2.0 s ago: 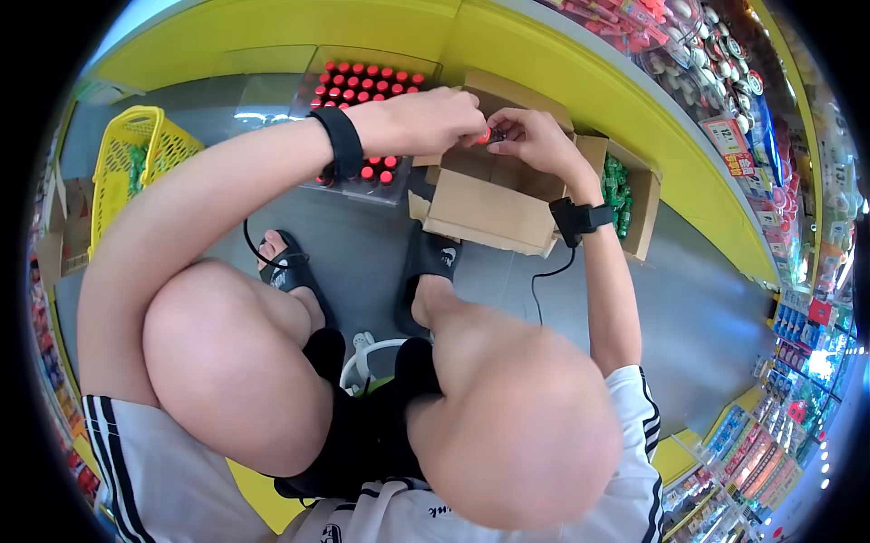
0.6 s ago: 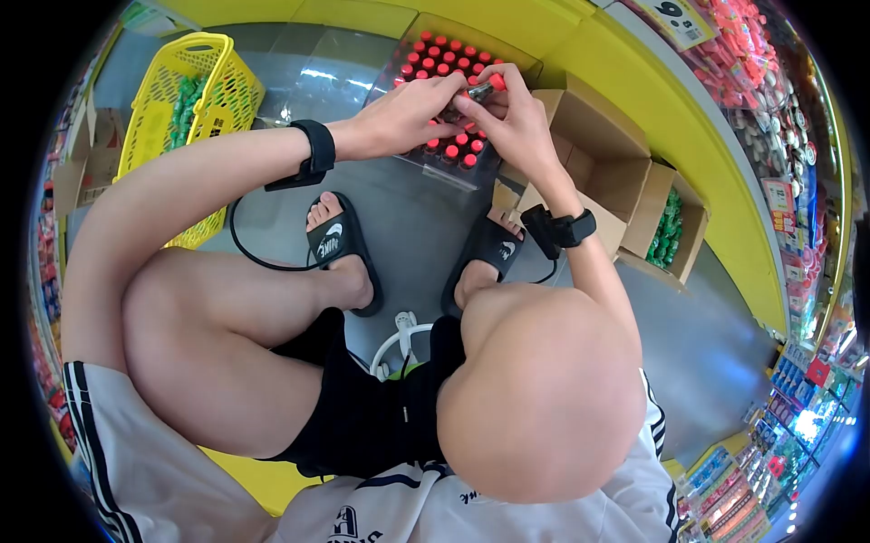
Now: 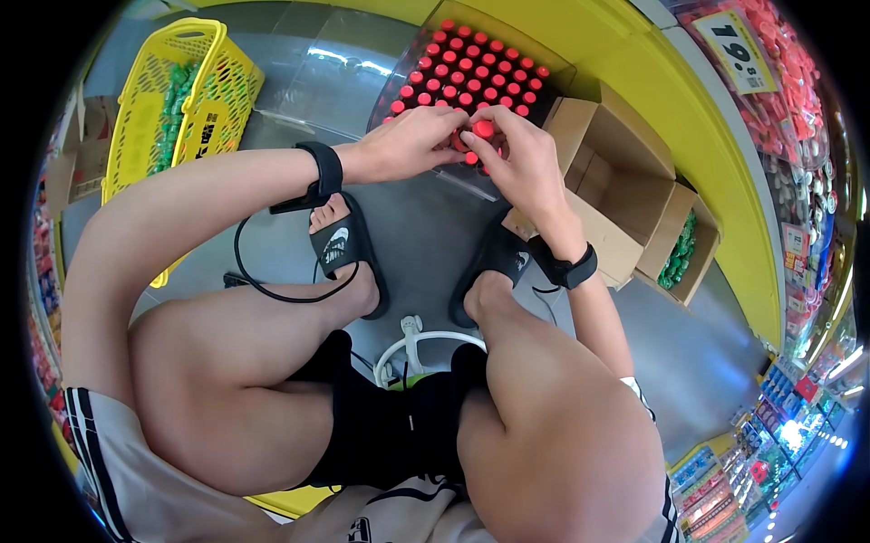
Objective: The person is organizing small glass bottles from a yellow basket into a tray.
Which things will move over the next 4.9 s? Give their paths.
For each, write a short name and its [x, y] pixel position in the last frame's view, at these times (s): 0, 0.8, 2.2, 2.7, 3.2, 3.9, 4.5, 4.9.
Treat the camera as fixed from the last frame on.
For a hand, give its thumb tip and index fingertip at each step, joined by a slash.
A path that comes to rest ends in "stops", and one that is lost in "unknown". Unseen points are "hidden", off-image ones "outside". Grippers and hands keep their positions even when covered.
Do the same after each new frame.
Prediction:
small red-capped cola bottle: [476, 133] [461, 163] [454, 165] [460, 163] hidden hidden hidden hidden
empty cardboard box: [606, 183] [606, 183] [606, 183] [606, 183] [607, 187] [603, 197] [580, 232] [574, 242]
left hand: [462, 150]/[460, 131] [439, 188]/[444, 157] [435, 191]/[435, 163] [442, 180]/[445, 155] [510, 161]/[520, 138] [561, 175]/[588, 153] [546, 179]/[567, 155] [551, 181]/[568, 161]
right hand: [472, 134]/[478, 115] [458, 170]/[458, 153] [457, 165]/[462, 158] [463, 164]/[468, 155] [589, 216]/[608, 191] [575, 239]/[579, 242] [564, 289]/[563, 282] [606, 288]/[637, 277]

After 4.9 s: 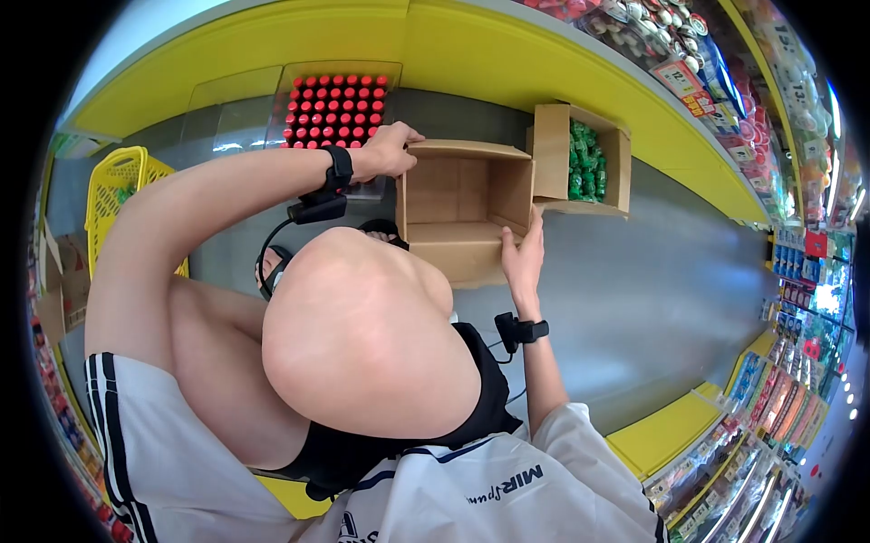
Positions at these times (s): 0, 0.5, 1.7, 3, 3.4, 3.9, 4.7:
empty cardboard box: [466, 201] [457, 200] [455, 131] [282, 168] stops
yellow shopping basket: [122, 187] [122, 187] [122, 187] [122, 187] [125, 261] stops
left hand: [406, 158]/[419, 137] [393, 156]/[405, 138] [418, 156]/[405, 154] [145, 229]/[131, 213] [158, 256]/[148, 237] [158, 265]/[152, 246] [165, 244]/[161, 231]
right hand: [511, 224]/[536, 201] [480, 229]/[534, 215] [496, 156]/[514, 118] [180, 192]/[166, 186] [240, 195]/[239, 186] [251, 185]/[247, 183] [246, 187]/[243, 181]

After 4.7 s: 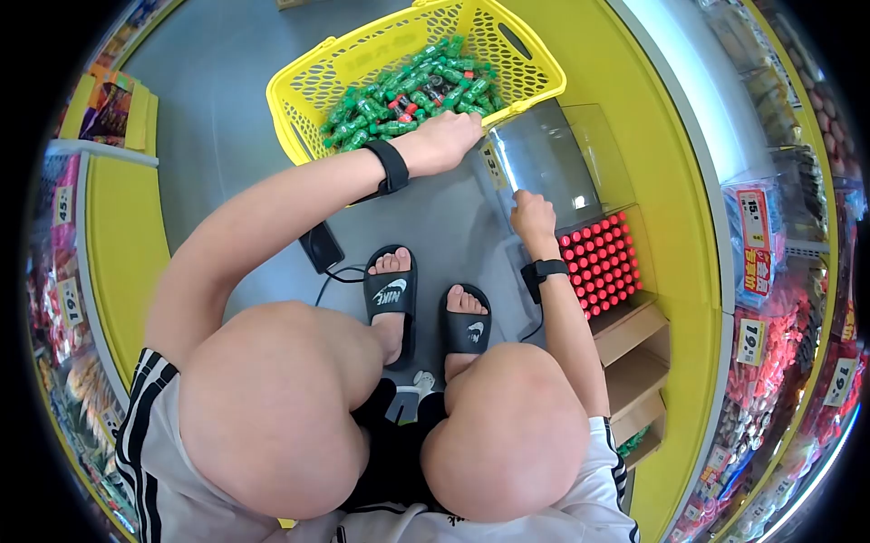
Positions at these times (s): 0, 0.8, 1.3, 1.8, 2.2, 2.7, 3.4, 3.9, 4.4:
yellow shopping basket: [413, 90] [405, 93] [398, 129] [413, 144] [431, 160] [428, 181] stops
left hand: [450, 138]/[461, 123] [393, 162]/[401, 155] [444, 209]/[441, 202] [528, 233]/[502, 197] [542, 227]/[522, 189] [428, 163]/[438, 158] [410, 181]/[410, 172] [441, 170]/[427, 156] [545, 176]/[521, 159]
right hand: [518, 203]/[520, 195] [475, 129]/[475, 113] [501, 132]/[489, 124] [509, 123]/[502, 120] [525, 120]/[509, 118] [468, 138]/[458, 124] [441, 164]/[435, 156] [434, 186]/[434, 161] [526, 181]/[528, 166]

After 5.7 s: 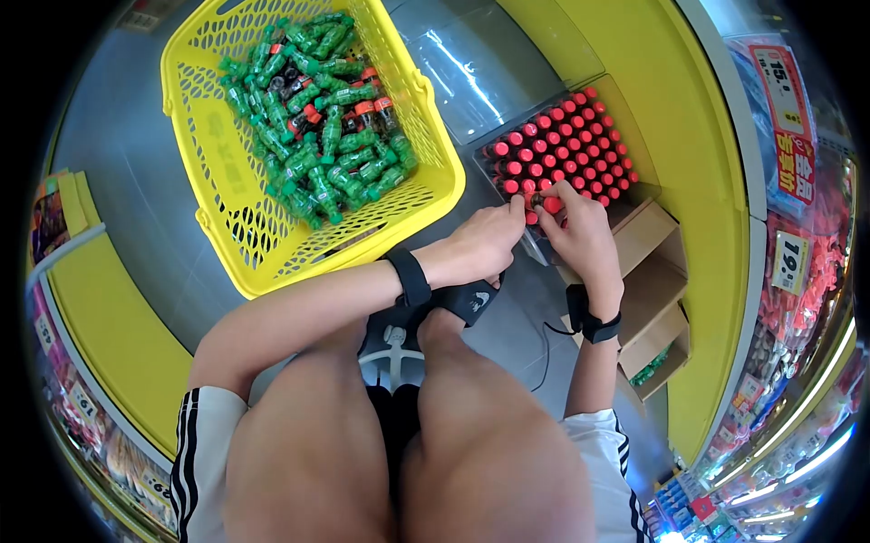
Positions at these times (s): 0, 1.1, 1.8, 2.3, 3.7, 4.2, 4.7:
small red-capped cola bottle: [542, 209] [523, 204] [522, 201] hidden hidden hidden hidden
left hand: [498, 247]/[511, 207] [505, 224]/[510, 206] [509, 222]/[514, 209] [546, 198]/[543, 195] [348, 117]/[347, 115] [358, 119]/[360, 118] [352, 109]/[362, 114]
right hand: [543, 206]/[552, 194] [520, 207]/[523, 193] [524, 203]/[527, 191] [564, 180]/[566, 172] [362, 109]/[364, 107] stops

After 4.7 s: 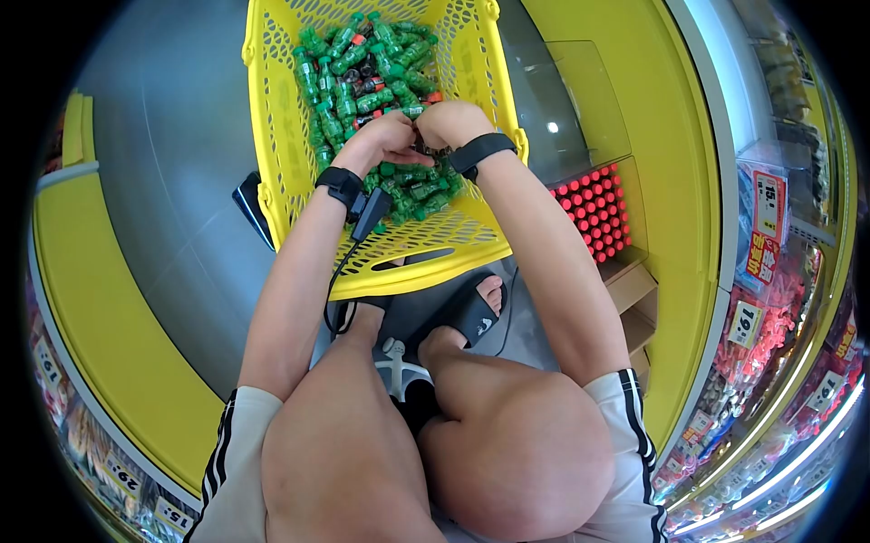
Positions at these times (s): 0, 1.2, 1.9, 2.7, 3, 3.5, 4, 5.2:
small red-capped cola bottle: hidden [416, 122] [465, 132] [640, 234] [607, 233] [553, 222] [535, 216] [533, 216]
left hand: [422, 131]/[428, 137] [392, 129]/[393, 114] [451, 147]/[458, 112] [594, 245]/[604, 224] [574, 252]/[590, 230] [538, 244]/[536, 210] [525, 239]/[523, 217] [526, 241]/[523, 213]
right hand: [431, 135]/[435, 137] [437, 127]/[440, 129] [485, 146]/[502, 128] [632, 234]/[642, 222] [599, 234]/[607, 219] [554, 221]/[556, 211] [538, 218]/[538, 207] [537, 217]/[539, 208]

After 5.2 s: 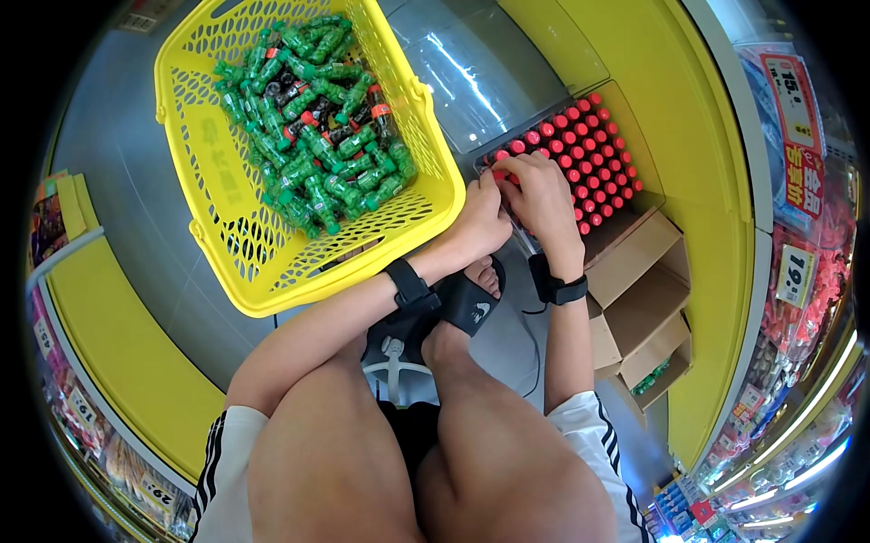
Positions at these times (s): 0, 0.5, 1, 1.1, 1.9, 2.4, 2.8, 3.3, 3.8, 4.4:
small red-capped cola bottle: hidden hidden hidden hidden hidden hidden [306, 96] [324, 92] [387, 91] [609, 216]
left hand: [497, 207]/[490, 176] [525, 225]/[500, 175] [406, 144]/[405, 119] [334, 133]/[332, 115] [293, 114]/[294, 114] [289, 125]/[289, 119] [309, 120]/[302, 109] [335, 109]/[315, 89] [398, 124]/[370, 89] [575, 228]/[580, 197]
right hand: [502, 177]/[502, 166] [519, 168]/[519, 159] [467, 158]/[470, 149] [397, 158]/[400, 144] [314, 113]/[304, 107] [305, 127]/[306, 117] [316, 97]/[320, 87] [332, 68]/[340, 63] [402, 78]/[413, 57] [610, 216]/[622, 201]

